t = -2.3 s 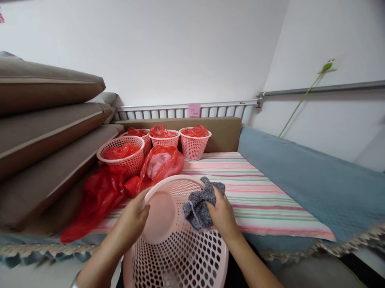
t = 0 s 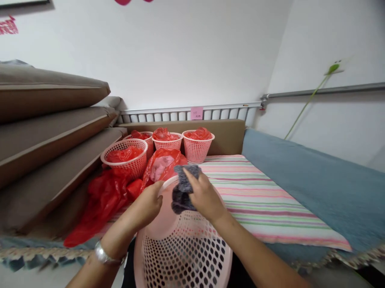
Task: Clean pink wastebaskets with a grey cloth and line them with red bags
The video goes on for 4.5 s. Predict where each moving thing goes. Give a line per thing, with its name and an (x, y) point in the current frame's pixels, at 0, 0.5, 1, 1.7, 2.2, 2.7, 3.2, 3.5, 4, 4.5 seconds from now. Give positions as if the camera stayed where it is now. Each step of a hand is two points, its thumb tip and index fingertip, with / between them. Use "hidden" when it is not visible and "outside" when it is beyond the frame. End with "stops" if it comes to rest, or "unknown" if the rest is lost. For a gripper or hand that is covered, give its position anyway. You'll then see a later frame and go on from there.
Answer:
pink perforated wastebasket: (182, 234) (179, 233) (183, 238) (189, 245) (194, 250) (197, 251) (203, 251) (203, 249) (200, 249) (199, 260)
grey cloth: (184, 189) (194, 193) (207, 202) (172, 194) (227, 232) (175, 197) (231, 233) (239, 250) (183, 195) (234, 241)
left hand: (163, 194)/(175, 184) (154, 203)/(161, 188) (154, 211)/(159, 193) (167, 204)/(178, 188) (163, 212)/(172, 199) (168, 210)/(178, 195) (170, 217)/(179, 207) (171, 219)/(180, 206) (169, 218)/(179, 203) (166, 229)/(175, 211)
right hand: (192, 188)/(181, 168) (203, 192)/(199, 170) (216, 195)/(215, 177) (179, 194)/(166, 178) (236, 220)/(232, 203) (183, 198)/(168, 181) (238, 220)/(234, 203) (245, 231)/(241, 216) (192, 197)/(177, 179) (240, 227)/(235, 213)

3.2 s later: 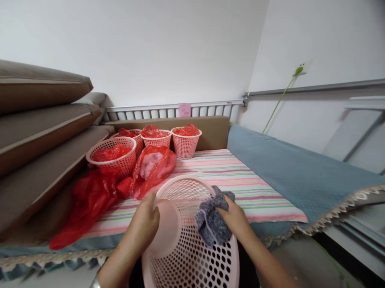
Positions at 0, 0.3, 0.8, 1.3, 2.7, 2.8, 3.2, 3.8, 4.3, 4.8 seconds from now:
pink perforated wastebasket: (185, 234) (186, 232) (183, 232) (182, 241) (180, 232) (181, 234) (187, 232) (175, 235) (171, 233) (169, 232)
grey cloth: (212, 218) (219, 231) (168, 188) (214, 224) (199, 194) (179, 184) (195, 188) (197, 193) (148, 191) (189, 195)
left hand: (156, 208)/(164, 199) (157, 209)/(166, 197) (155, 209)/(165, 195) (153, 219)/(162, 203) (158, 203)/(172, 183) (159, 202)/(172, 183) (165, 204)/(175, 182) (153, 200)/(162, 187) (149, 204)/(158, 186) (140, 215)/(148, 196)
right hand: (218, 205)/(215, 192) (224, 214)/(221, 202) (177, 189)/(162, 173) (219, 212)/(217, 200) (205, 194)/(203, 170) (187, 188)/(177, 168) (204, 186)/(200, 165) (207, 191)/(200, 170) (151, 196)/(138, 182) (199, 195)/(195, 172)

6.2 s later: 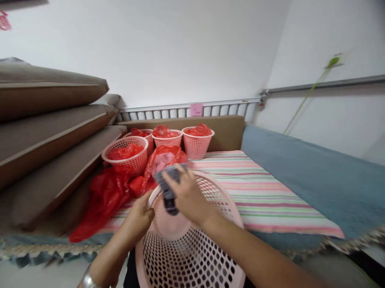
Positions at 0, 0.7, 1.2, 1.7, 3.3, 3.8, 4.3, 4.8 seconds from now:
pink perforated wastebasket: (183, 234) (184, 242) (185, 241) (184, 244) hidden (176, 210) (203, 204) (205, 194)
grey cloth: (168, 186) (195, 195) (195, 193) (242, 236) hidden (175, 205) (205, 175) (204, 187)
left hand: (156, 209)/(164, 189) (156, 211)/(166, 195) (156, 215)/(163, 194) (149, 219)/(155, 196) unknown
right hand: (173, 189)/(163, 175) (207, 194)/(196, 171) (202, 195)/(194, 172) (250, 239)/(241, 207) unknown

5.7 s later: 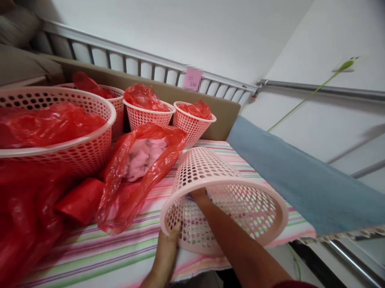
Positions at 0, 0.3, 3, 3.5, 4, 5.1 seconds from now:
pink perforated wastebasket: (218, 203) (212, 198) (207, 203) stops
grey cloth: (199, 195) (193, 193) (188, 225) (189, 196) (186, 233) (184, 238)
left hand: (181, 219)/(174, 205) (173, 211)/(168, 201) (176, 230)/(173, 226) (178, 229)/(174, 225) (178, 228)/(172, 216) (174, 226)/(174, 215)
right hand: (187, 178)/(186, 174) (187, 176)/(186, 173) (187, 219)/(186, 209) (183, 175)/(183, 170) (186, 227)/(186, 219) (182, 226)/(183, 219)

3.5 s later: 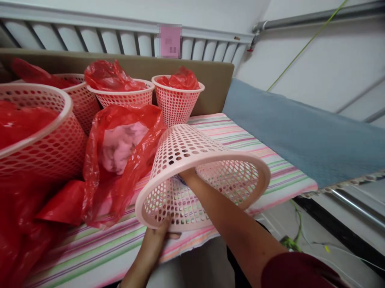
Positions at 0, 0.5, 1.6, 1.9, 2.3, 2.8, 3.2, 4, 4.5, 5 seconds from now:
pink perforated wastebasket: (197, 179) (199, 181) (196, 181) (197, 179) (197, 176) (186, 180) (198, 185) (185, 182) (191, 181) (188, 179)
grey cloth: (183, 177) (182, 208) (182, 212) (182, 202) (179, 177) (174, 200) (179, 198) (178, 220) (176, 181) (174, 184)
left hand: (171, 211)/(170, 207) (168, 212)/(165, 200) (163, 211)/(166, 199) (161, 210)/(164, 196) (164, 209)/(164, 199) (155, 208)/(153, 198) (167, 218)/(164, 206) (157, 218)/(154, 205) (162, 216)/(163, 214) (166, 217)/(165, 212)
right hand: (174, 158)/(174, 153) (181, 207)/(181, 200) (177, 207)/(178, 200) (177, 196)/(178, 189) (172, 157)/(174, 152) (170, 194)/(171, 186) (174, 177)/(175, 169) (172, 212)/(173, 203) (167, 160)/(168, 155) (169, 172)/(169, 167)

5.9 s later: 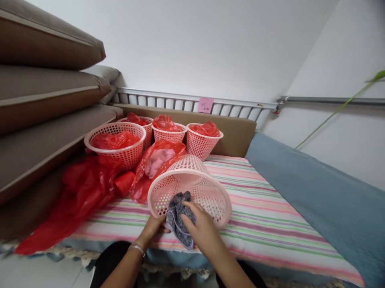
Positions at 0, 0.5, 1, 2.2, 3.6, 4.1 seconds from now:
pink perforated wastebasket: (189, 194) (187, 194) hidden (197, 201) (195, 202) (191, 203)
grey cloth: (180, 218) (181, 217) hidden (184, 200) (185, 201) (173, 233)

